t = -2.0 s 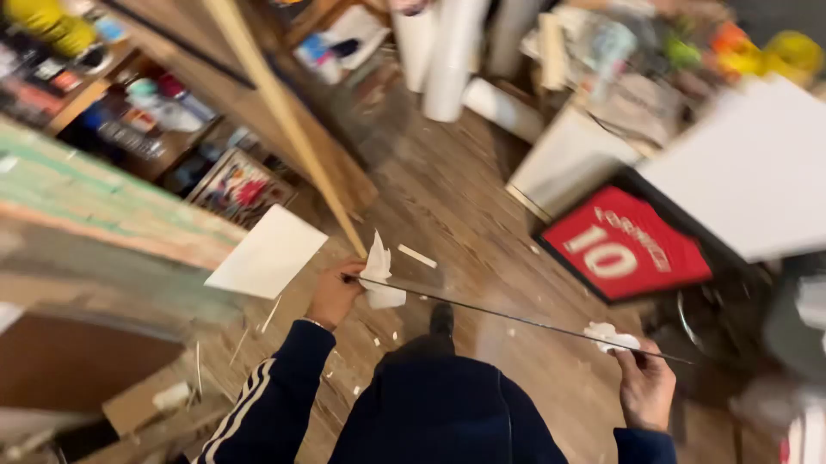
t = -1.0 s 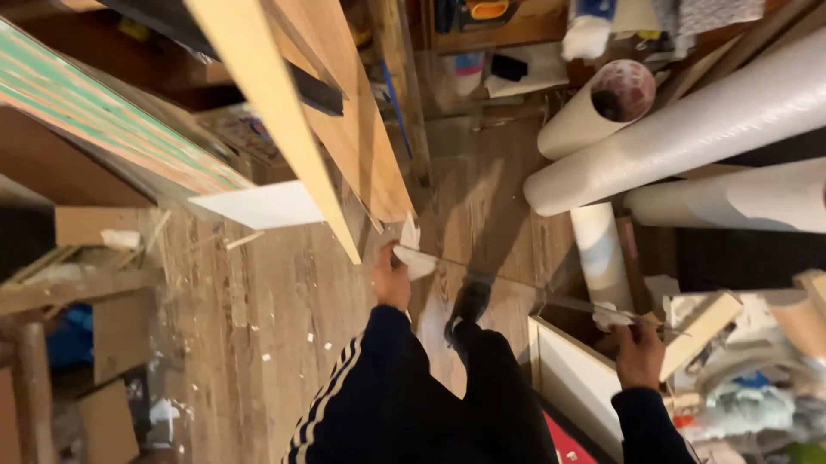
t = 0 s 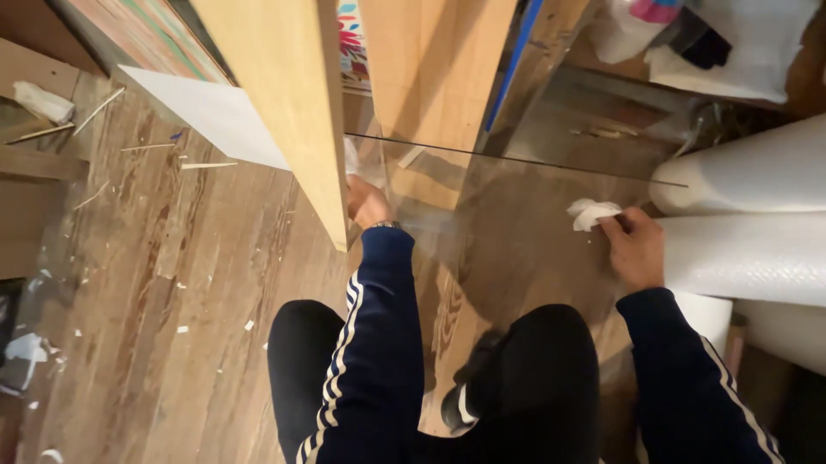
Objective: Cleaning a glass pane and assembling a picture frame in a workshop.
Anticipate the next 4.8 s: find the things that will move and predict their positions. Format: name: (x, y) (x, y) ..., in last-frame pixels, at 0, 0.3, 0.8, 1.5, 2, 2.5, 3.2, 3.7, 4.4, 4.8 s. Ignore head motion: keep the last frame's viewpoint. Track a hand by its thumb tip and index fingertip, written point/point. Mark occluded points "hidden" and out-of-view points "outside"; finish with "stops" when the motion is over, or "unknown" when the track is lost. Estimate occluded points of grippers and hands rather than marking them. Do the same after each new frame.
clear glass pane: (497, 193) (476, 156) (471, 145) (473, 141) (513, 187) (606, 264) (648, 323) (712, 394) outside outside
large white paper tissue: (359, 160) (379, 155) (364, 132) (347, 128) (376, 181) (471, 217) (567, 204) (705, 254) (748, 364) (783, 419)
small crumpled white tissue: (592, 214) (557, 179) (551, 165) (556, 159) (610, 222) (698, 314) (696, 410) outside outside outside
left hand: (354, 178)/(346, 165) (344, 158)/(337, 149) (340, 140)/(332, 136) (345, 137)/(344, 142) (375, 198)/(353, 184) (461, 222)/(455, 210) (563, 206)/(563, 192) (704, 253)/(714, 239) (756, 355)/(781, 351) (782, 407)/(803, 407)
right hand: (605, 218)/(610, 221) (569, 180)/(567, 180) (561, 166)/(562, 162) (565, 159)/(564, 157) (621, 226)/(619, 223) (703, 318)/(704, 313) (699, 418)/(707, 421) outside outside outside

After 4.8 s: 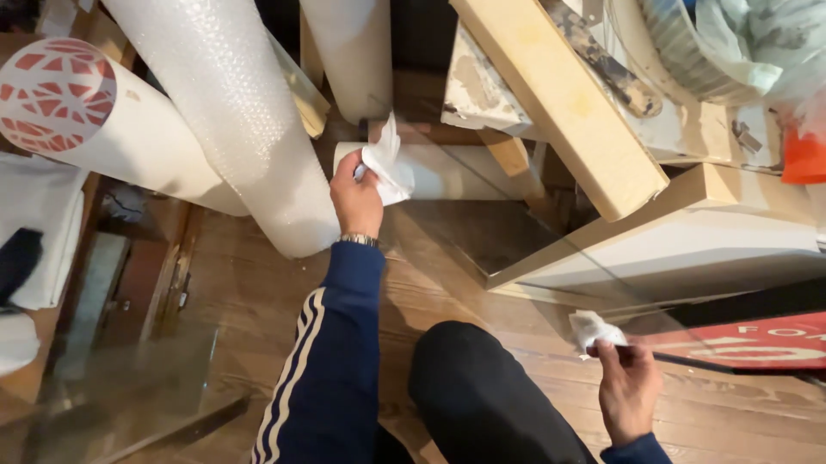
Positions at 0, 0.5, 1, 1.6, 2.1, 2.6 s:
clear glass pane: (497, 251) (499, 225) (506, 221) (493, 224) (485, 220) (477, 220)
large white paper tissue: (385, 165) (388, 153) (379, 156) (369, 156) (361, 151) (362, 149)
small crumpled white tissue: (595, 331) (599, 305) (651, 286) (685, 313) (606, 245) (634, 246)
left hand: (371, 168)/(366, 151) (376, 158)/(371, 140) (369, 160)/(361, 143) (361, 159)/(352, 140) (351, 159)/(343, 140) (355, 158)/(340, 137)
right hand: (605, 342)/(605, 341) (612, 314)/(612, 313) (659, 294)/(665, 291) (708, 299)/(704, 289) (626, 240)/(638, 223) (636, 264)/(669, 233)

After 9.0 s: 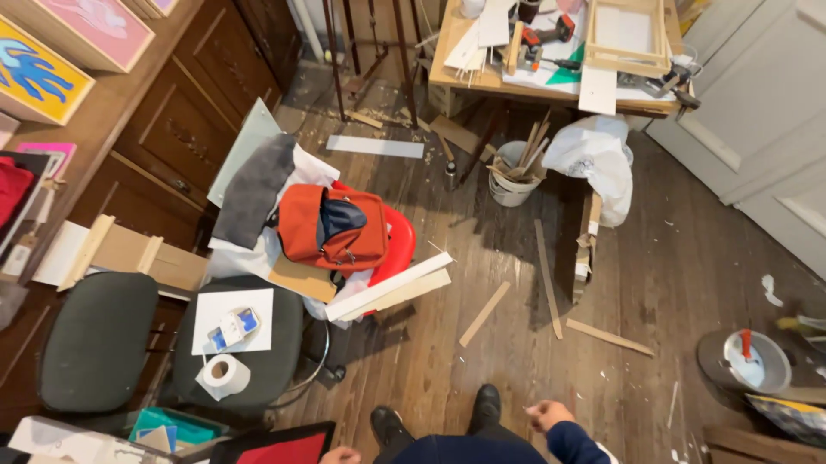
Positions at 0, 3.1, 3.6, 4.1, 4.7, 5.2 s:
left hand: (368, 448)/(366, 446) (545, 374)/(546, 373) outside outside outside outside
right hand: (526, 408)/(529, 415) outside outside outside outside outside

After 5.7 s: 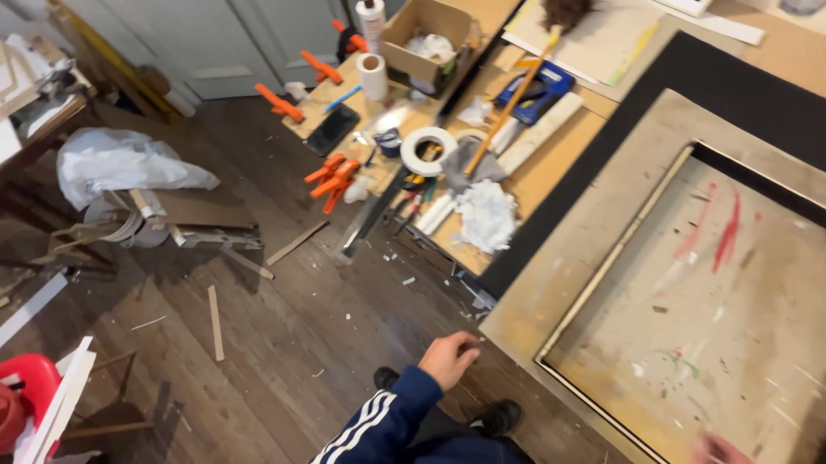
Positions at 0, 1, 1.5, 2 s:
left hand: (476, 351)/(475, 341) (280, 437)/(278, 440) (251, 385)/(257, 378) (253, 401)/(250, 404)
right hand: (715, 426)/(717, 423) (275, 296)/(275, 291) (214, 247)/(216, 246) (239, 291)/(234, 289)

